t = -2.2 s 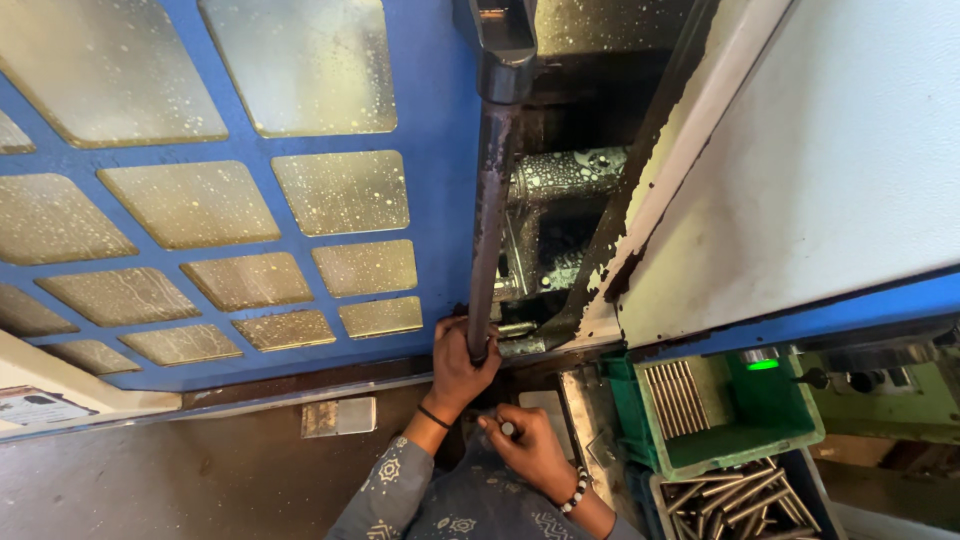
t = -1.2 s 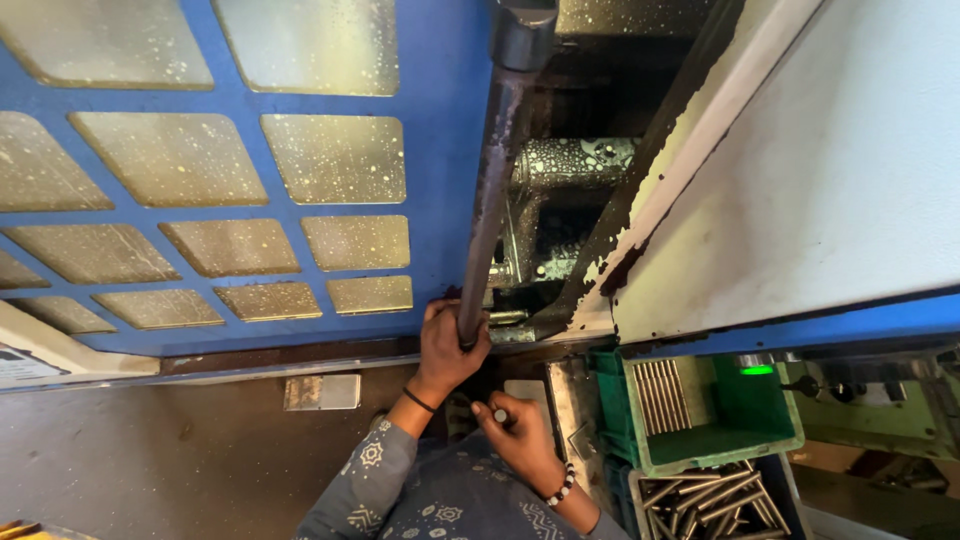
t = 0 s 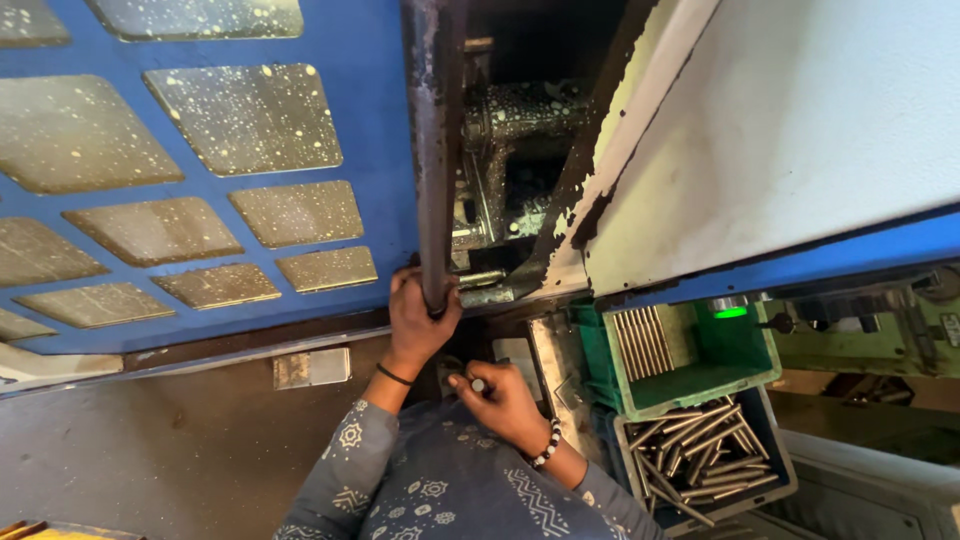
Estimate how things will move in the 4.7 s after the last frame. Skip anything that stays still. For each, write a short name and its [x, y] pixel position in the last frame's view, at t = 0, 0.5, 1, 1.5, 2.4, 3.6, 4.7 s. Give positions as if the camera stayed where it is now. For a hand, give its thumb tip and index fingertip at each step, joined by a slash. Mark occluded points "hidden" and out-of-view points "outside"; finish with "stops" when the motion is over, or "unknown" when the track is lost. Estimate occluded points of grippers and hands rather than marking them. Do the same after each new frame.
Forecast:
blue sliding machine door with windows: [202, 158] [199, 169] [201, 164] [210, 156] [240, 142] [264, 140] [239, 135]
dark unmachined steel rod: [478, 387] [477, 389] [476, 390] [489, 382] [520, 365] [485, 373] [499, 382]
left hand: [454, 289]/[441, 280] [453, 291]/[443, 282] [457, 289]/[435, 274] [459, 291]/[445, 276] [478, 293]/[450, 267] [487, 303]/[466, 272] [476, 293]/[464, 263]
right hand: [452, 380]/[473, 391] [450, 383]/[469, 394] [451, 384]/[470, 395] [464, 375]/[484, 390] [493, 352]/[511, 373] [479, 373]/[486, 375] [494, 386]/[510, 385]

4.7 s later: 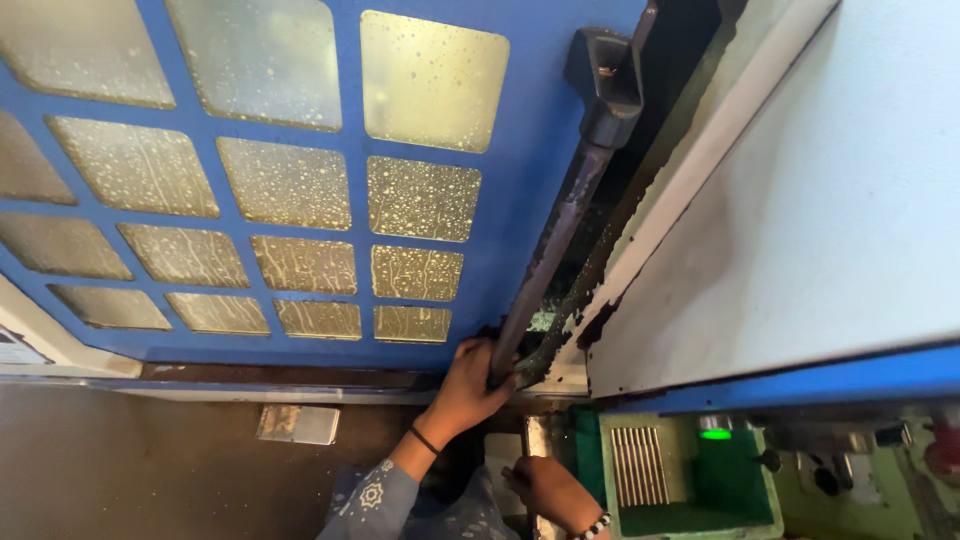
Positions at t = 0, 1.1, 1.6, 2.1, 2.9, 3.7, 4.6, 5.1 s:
blue sliding machine door with windows: [358, 207] [257, 201] [222, 198] [173, 222] [110, 207] [101, 215] [102, 245] [113, 255]
dark unmachined steel rod: [511, 476] [503, 479] [479, 474] [498, 356] [281, 268] [312, 265] [283, 218] [279, 216]
shiny machined steel rod: hidden hidden hidden hidden [290, 217] [319, 230] [323, 270] [322, 295]
left hand: [514, 380]/[510, 350] [443, 376]/[437, 361] [414, 371]/[407, 358] [403, 380]/[386, 390] [186, 342]/[178, 347] [172, 354]/[170, 361] [163, 364]/[163, 375] [170, 374]/[171, 386]
right hand: [506, 478]/[522, 482] [490, 476]/[504, 479] [471, 470]/[493, 482] [492, 351]/[482, 351] [286, 201]/[278, 210] [364, 214]/[342, 228] [299, 252]/[326, 226] [300, 272]/[329, 232]

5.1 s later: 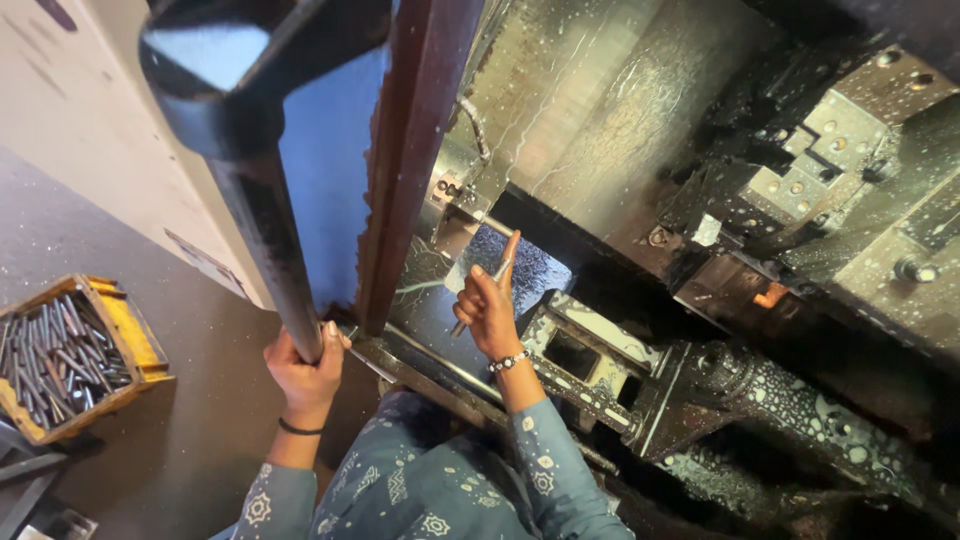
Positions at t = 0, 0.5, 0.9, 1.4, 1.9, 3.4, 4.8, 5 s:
blue sliding machine door with windows: [333, 187] [354, 159] [331, 181] [338, 267] [474, 311] [599, 527] stops
shiny machined steel rod: [482, 299] [537, 299] [594, 460] outside outside outside outside outside
left hand: [331, 321]/[327, 331] [355, 301]/[343, 300] [361, 299]/[349, 289] [358, 292]/[342, 256] [491, 404]/[470, 337] outside outside outside
right hand: [475, 272]/[516, 236] [548, 277]/[529, 278] [600, 451]/[587, 446] outside outside outside outside outside

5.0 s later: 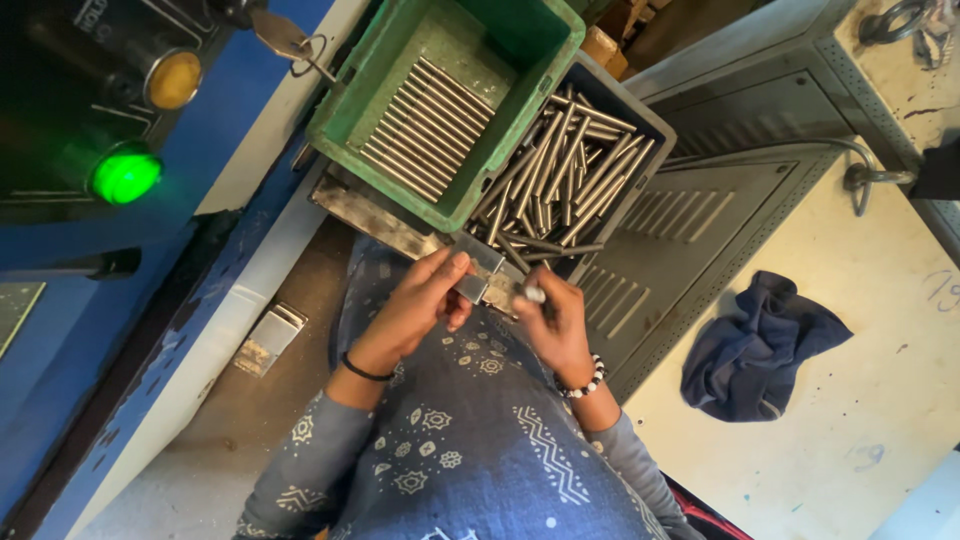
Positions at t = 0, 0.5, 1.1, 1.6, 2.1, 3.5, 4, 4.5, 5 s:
shiny machined steel rod: [533, 294] [500, 290] [685, 296] [566, 215] [566, 244] [485, 35] [482, 87] [470, 79] hidden
small rectangular metal gauge block: [475, 270] [489, 281] [401, 251] [407, 236] hidden hidden hidden hidden hidden
dark unmachined steel rod: hidden hidden hidden hidden hidden [575, 132] [583, 190] [551, 201] [488, 208]
left hand: [459, 256]/[469, 276] [476, 271]/[491, 283] [399, 241]/[403, 256] [407, 217]/[413, 216] [415, 223]/[399, 201] [464, 118]/[469, 104] [475, 88]/[493, 59] [451, 133]/[466, 109] [343, 336]/[352, 327]
right hand: [513, 295]/[525, 296] [498, 301]/[500, 287] [653, 270]/[660, 253] [557, 226]/[567, 204] [562, 209]/[550, 221] [547, 124]/[584, 113] [578, 172]/[586, 157] [575, 180]/[564, 175] [507, 176]/[497, 169]

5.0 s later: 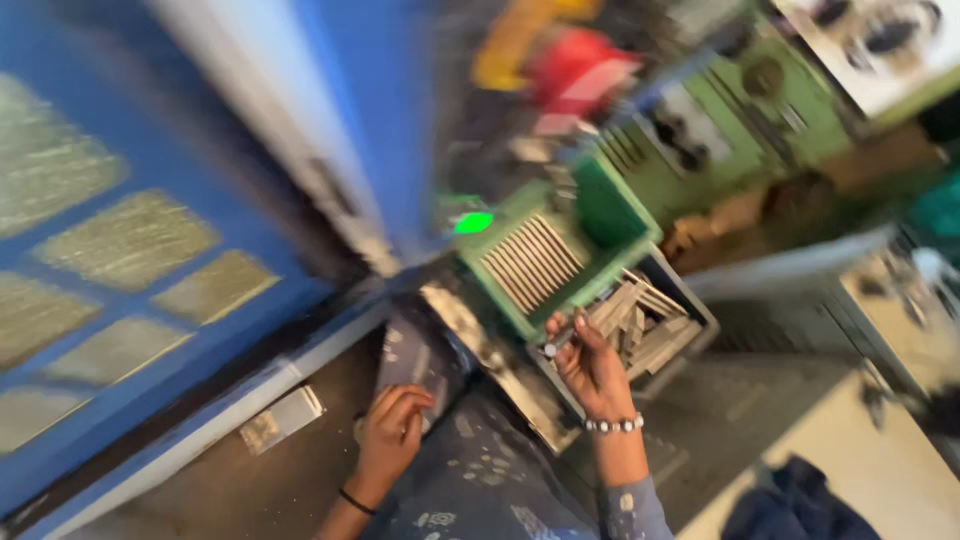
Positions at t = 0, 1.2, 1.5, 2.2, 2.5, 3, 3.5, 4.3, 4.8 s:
dark unmachined steel rod: [559, 342] [333, 270] [336, 256] [356, 261] [357, 265] [363, 268] [366, 262] [357, 265] [355, 266]
left hand: [412, 412]/[424, 406] [247, 387]/[251, 377] [233, 341]/[218, 319] [231, 318]/[189, 279] [235, 313]/[200, 276] [249, 306]/[217, 276] [246, 302]/[216, 293] [234, 297]/[220, 297] [231, 297]/[220, 298]
right hand: [581, 322]/[574, 315] [332, 278]/[316, 240] [336, 272]/[307, 236] [352, 257]/[332, 219] [352, 261]/[332, 221] [358, 266]/[337, 225] [361, 259]/[338, 221] [350, 262]/[324, 224] [347, 261]/[321, 224]

